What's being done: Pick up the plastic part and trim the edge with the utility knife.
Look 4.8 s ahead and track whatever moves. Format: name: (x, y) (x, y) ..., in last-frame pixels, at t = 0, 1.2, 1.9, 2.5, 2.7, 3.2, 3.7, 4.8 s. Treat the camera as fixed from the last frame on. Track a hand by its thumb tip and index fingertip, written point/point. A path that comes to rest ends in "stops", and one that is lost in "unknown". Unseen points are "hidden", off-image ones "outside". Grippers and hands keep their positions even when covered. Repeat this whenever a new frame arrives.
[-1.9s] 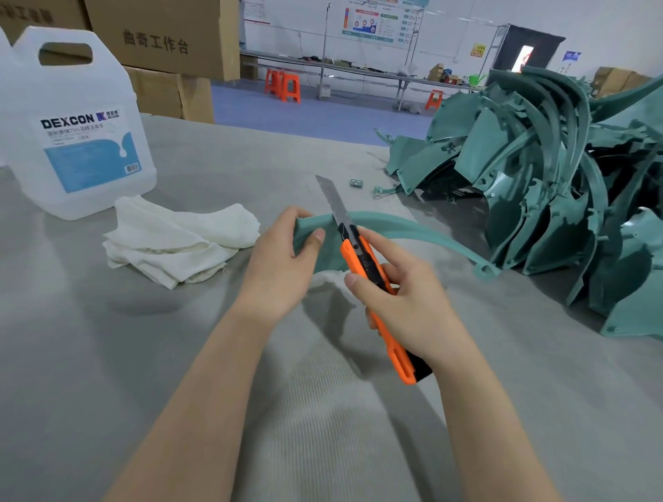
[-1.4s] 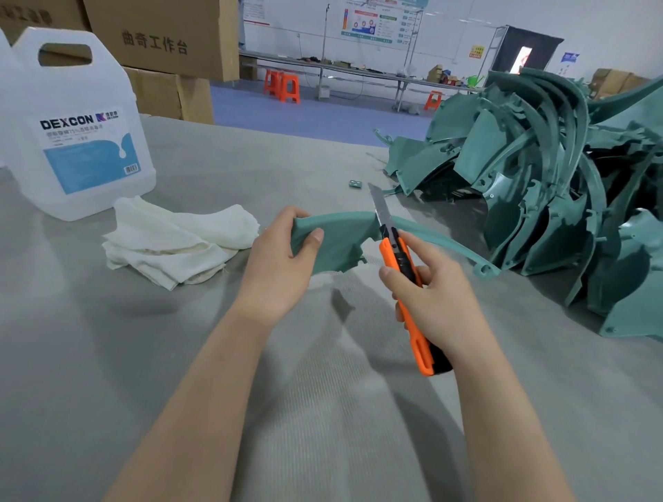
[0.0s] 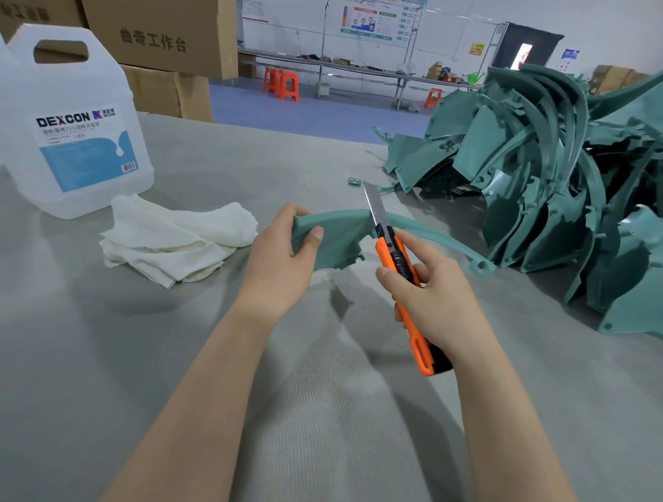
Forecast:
orange utility knife: (402, 285) (398, 294) (402, 293) (391, 296) (378, 294) (396, 294) stops
right hand: (379, 266)/(386, 220) (372, 276)/(372, 235) (376, 273)/(377, 239) (363, 281)/(358, 239) (353, 279)/(350, 239) (371, 280)/(368, 241) (370, 280)/(367, 240) (364, 278)/(361, 241)

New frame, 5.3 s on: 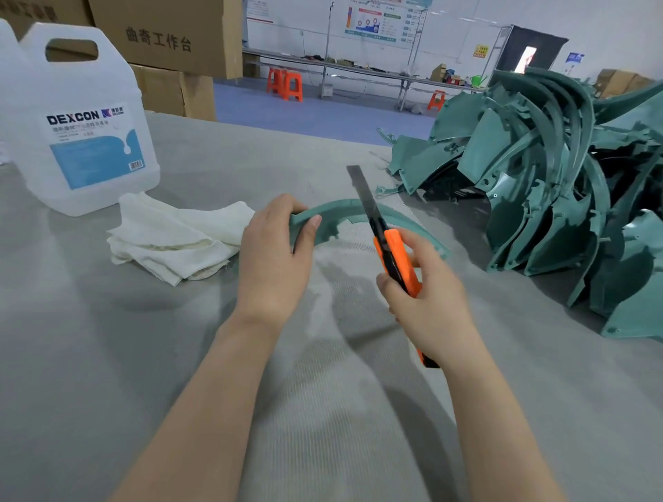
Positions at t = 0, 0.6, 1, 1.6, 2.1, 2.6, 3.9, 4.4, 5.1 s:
curved green plastic part: (334, 215) (335, 235) (336, 237) (338, 237) (337, 237) (340, 237) stops
orange utility knife: (399, 264) (375, 266) (380, 265) (389, 267) (380, 266) (393, 266) (385, 268) (405, 263) (395, 267)
left hand: (313, 213)/(306, 222) (323, 228)/(315, 236) (328, 234)/(318, 235) (328, 235)/(318, 239) (327, 236)/(317, 239) (328, 241)/(321, 247) (319, 249)/(336, 236) (317, 252)/(336, 240) (320, 251)/(340, 236)
right hand: (380, 270)/(382, 229) (371, 261)/(371, 242) (380, 259)/(366, 255) (388, 260)/(377, 260) (378, 259)/(366, 253) (391, 260)/(379, 263) (380, 262)/(375, 247) (400, 255)/(396, 246) (388, 260)/(388, 245)

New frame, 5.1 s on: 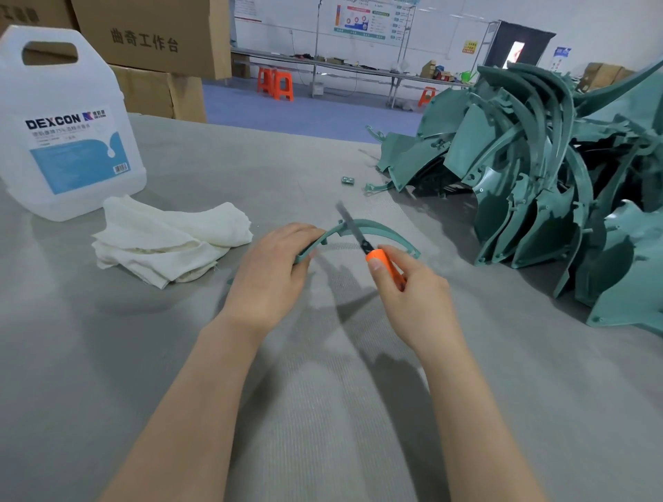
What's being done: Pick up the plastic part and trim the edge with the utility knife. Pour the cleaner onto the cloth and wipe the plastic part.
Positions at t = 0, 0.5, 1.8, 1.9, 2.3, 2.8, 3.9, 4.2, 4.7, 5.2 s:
curved green plastic part: (331, 231) (322, 211) (324, 246) (327, 249) (321, 283) (290, 320) stops
orange utility knife: (381, 263) (416, 281) (382, 301) (383, 310) (401, 319) (422, 331) stops
translucent DEXCON cleaner jug: (67, 134) (67, 134) (67, 134) (67, 134) (67, 134) (67, 134) (93, 121) (172, 134) (280, 157) (283, 183)
white cloth: (170, 240) (170, 240) (170, 240) (170, 240) (170, 240) (170, 240) (106, 210) (158, 212) (256, 247) (247, 125)
white screw cap: hidden hidden outside outside outside outside (60, 45) (138, 50) (263, 88) hidden
left hand: (307, 249)/(326, 234) (297, 224)/(313, 210) (309, 224)/(312, 215) (310, 229)/(315, 222) (281, 215)/(294, 238) (78, 174)/(44, 168) (22, 124)/(63, 154) (90, 92)/(151, 155) (225, 125)/(256, 163) (264, 73)/(233, 28)
right hand: (374, 256)/(375, 242) (407, 254)/(407, 268) (373, 222)/(368, 216) (372, 226)/(355, 230) (356, 241)/(351, 261) (110, 249)/(159, 195) (111, 97)/(104, 112) (186, 112)/(207, 127) (285, 158)/(316, 151) (322, 126)/(339, 113)

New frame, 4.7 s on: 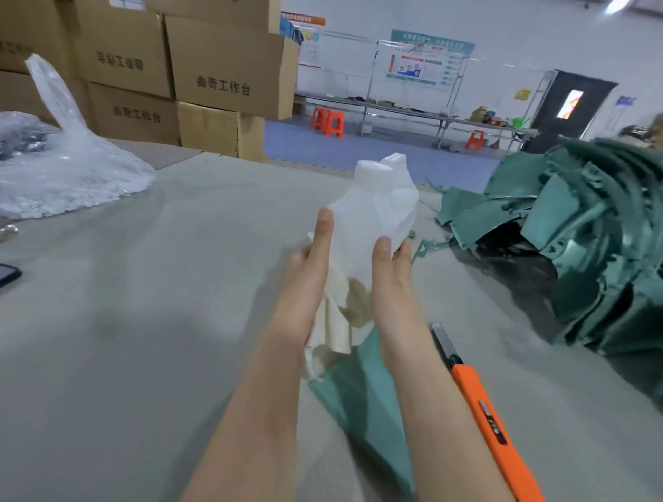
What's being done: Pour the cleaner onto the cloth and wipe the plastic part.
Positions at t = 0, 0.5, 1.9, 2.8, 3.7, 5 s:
translucent DEXCON cleaner jug: (371, 228) (373, 253) (366, 274) (358, 216) (454, 217) (411, 254)
white cloth: (337, 311) (347, 199) (351, 219) (333, 292) (359, 293) (290, 234)
white screw cap: (373, 173) hidden (391, 152) hidden hidden hidden
left hand: (338, 208)/(347, 231) (378, 161)/(351, 120) (382, 233)/(342, 189) (374, 241)/(322, 234) (356, 267)/(366, 254) (301, 229)/(298, 218)
right hand: (382, 235)/(405, 223) (420, 206)/(433, 191) (380, 142)/(396, 130) (412, 255)/(402, 276) (499, 268)/(446, 251) (458, 276)/(439, 268)

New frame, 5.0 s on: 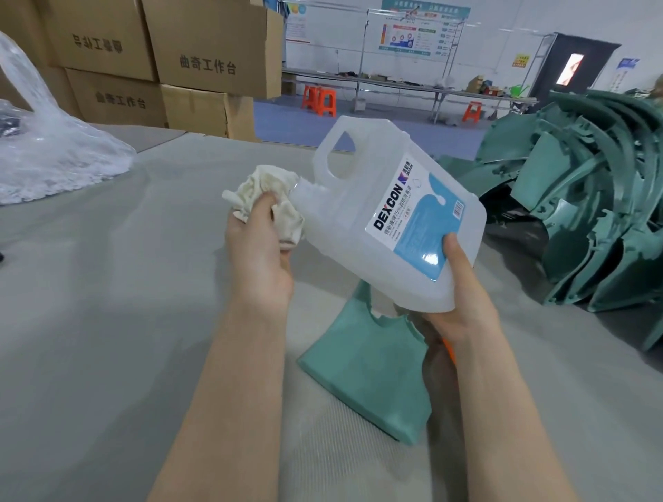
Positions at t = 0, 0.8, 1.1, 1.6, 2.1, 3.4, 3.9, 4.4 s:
translucent DEXCON cleaner jug: (394, 217) (387, 225) (385, 228) (386, 230) (383, 231) (410, 223) (409, 181) (365, 155)
white cloth: (269, 202) (269, 239) (270, 243) (274, 252) (273, 255) (289, 229) (276, 201) (276, 231)
left hand: (278, 195)/(275, 184) (264, 226)/(282, 225) (264, 232)/(280, 233) (265, 242)/(279, 245) (271, 243)/(277, 253) (286, 219)/(295, 222) (271, 199)/(272, 197) (251, 217)/(270, 212)
right hand: (440, 236)/(425, 232) (422, 230)/(434, 215) (419, 228)/(439, 213) (418, 227)/(441, 210) (416, 227)/(439, 207) (455, 224)/(466, 214) (471, 200)/(440, 202) (434, 182)/(393, 186)

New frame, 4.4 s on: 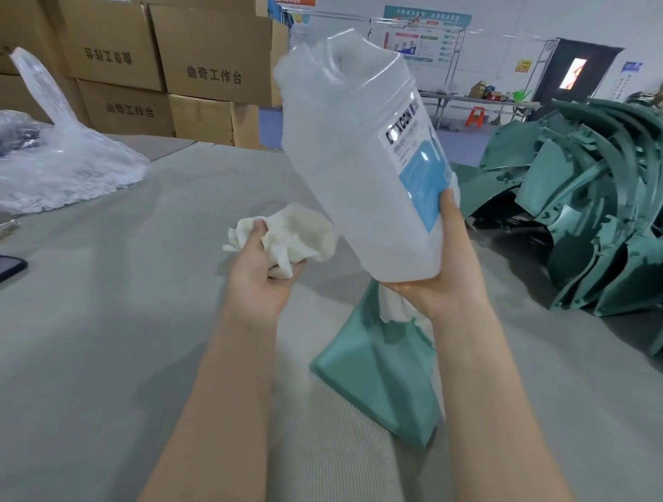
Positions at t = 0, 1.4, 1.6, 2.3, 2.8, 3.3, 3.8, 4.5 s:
translucent DEXCON cleaner jug: (373, 166) (392, 234) (389, 233) (386, 236) (384, 239) (401, 193) (288, 152) (254, 202)
white cloth: (288, 238) (282, 252) (283, 256) (281, 264) (283, 269) (273, 213) (260, 241) (209, 231)
left hand: (263, 225)/(282, 220) (273, 237)/(282, 240) (274, 244)/(281, 251) (275, 251)/(286, 257) (280, 257)/(287, 262) (277, 236)/(262, 236) (253, 227)/(253, 214) (225, 224)/(228, 226)
right hand: (440, 190)/(400, 194) (434, 233)/(444, 224) (428, 230)/(443, 218) (421, 227)/(441, 209) (419, 227)/(442, 209) (459, 208)/(437, 212) (375, 181)/(343, 190) (299, 242)/(285, 242)

